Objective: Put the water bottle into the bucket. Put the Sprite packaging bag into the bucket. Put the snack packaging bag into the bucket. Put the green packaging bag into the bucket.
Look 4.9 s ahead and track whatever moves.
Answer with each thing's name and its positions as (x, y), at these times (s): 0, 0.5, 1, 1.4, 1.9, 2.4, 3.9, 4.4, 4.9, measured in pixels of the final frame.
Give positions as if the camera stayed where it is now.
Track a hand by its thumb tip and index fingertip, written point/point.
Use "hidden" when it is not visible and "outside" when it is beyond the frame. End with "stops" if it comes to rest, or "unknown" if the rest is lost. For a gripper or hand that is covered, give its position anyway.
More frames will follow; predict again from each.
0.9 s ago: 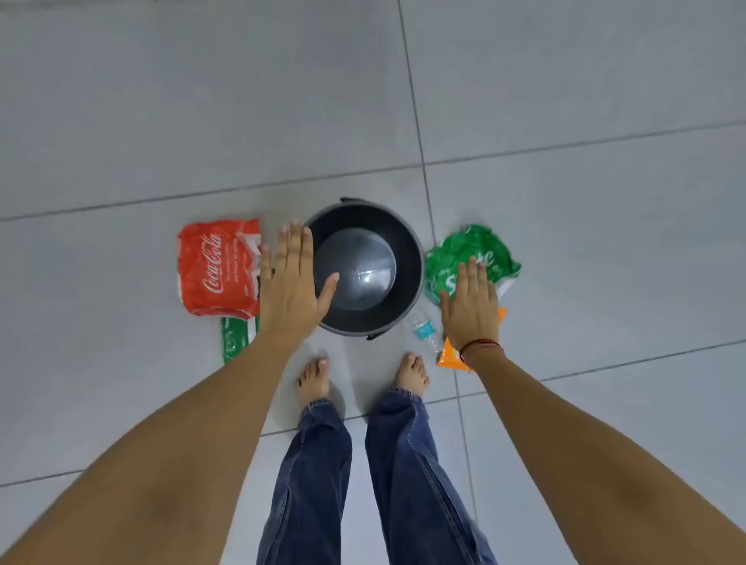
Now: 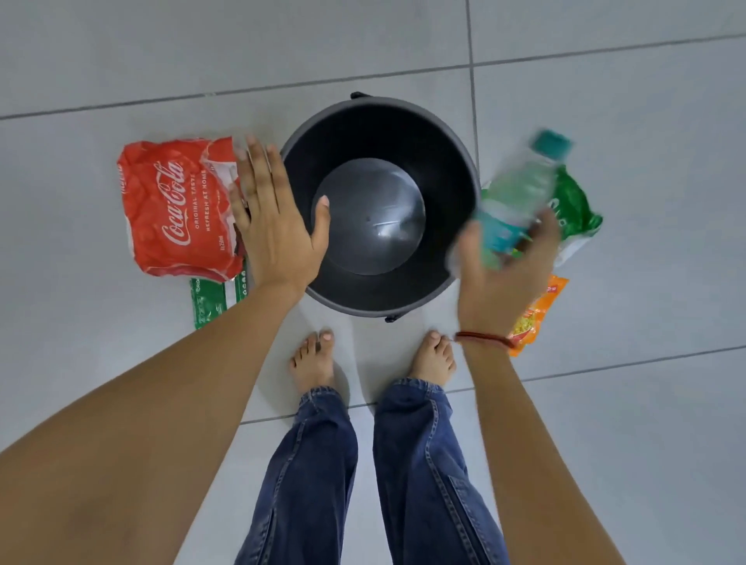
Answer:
clear water bottle with teal label: (401, 252) (361, 222) (361, 222) (361, 222) hidden hidden hidden hidden hidden
green Sprite packaging bag: (565, 219) (565, 219) (535, 217) (495, 184) (390, 205) (400, 192) stops
orange snack bag: (530, 317) (530, 317) (530, 317) (530, 317) (530, 317) (530, 317) (337, 225) (341, 239) (341, 239)
clear water bottle with teal label: hidden hidden hidden hidden hidden hidden (250, 258) (250, 258) (256, 222)
left hand: (321, 191)/(262, 146) (326, 195)/(278, 146) (322, 189)/(278, 144) (312, 186)/(277, 141) (318, 190)/(281, 145) (318, 188)/(279, 143) (293, 188)/(269, 145) (283, 256)/(261, 254) (282, 233)/(218, 210)

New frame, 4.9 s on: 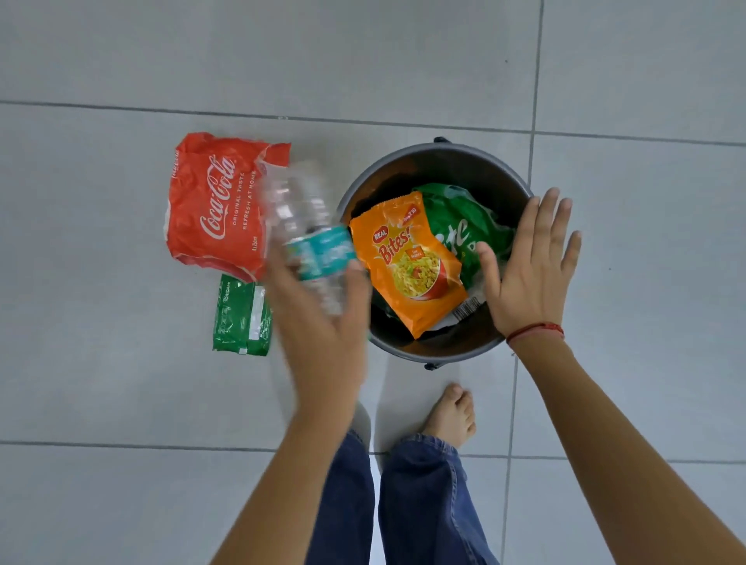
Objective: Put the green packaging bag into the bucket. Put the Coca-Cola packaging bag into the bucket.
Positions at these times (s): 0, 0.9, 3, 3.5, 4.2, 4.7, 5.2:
clear water bottle with teal label: (312, 242) (446, 265) (446, 265) (446, 265) (446, 265) (446, 265) hidden
small green packet with white stripe: (244, 315) (251, 308) (407, 247) (407, 247) (407, 247) (407, 247) hidden
red Coca-Cola packaging bag: (225, 205) (225, 205) (284, 199) (289, 268) (293, 323) (310, 247) (398, 252)
left hand: (352, 257)/(289, 223) (276, 317)/(216, 295) (273, 233)/(254, 252) unknown
right hand: (483, 239)/(539, 195) (487, 239)/(541, 197) (496, 237)/(537, 199) (501, 233)/(538, 195) (498, 236)/(540, 198) (498, 236)/(534, 201) (504, 234)/(537, 197)

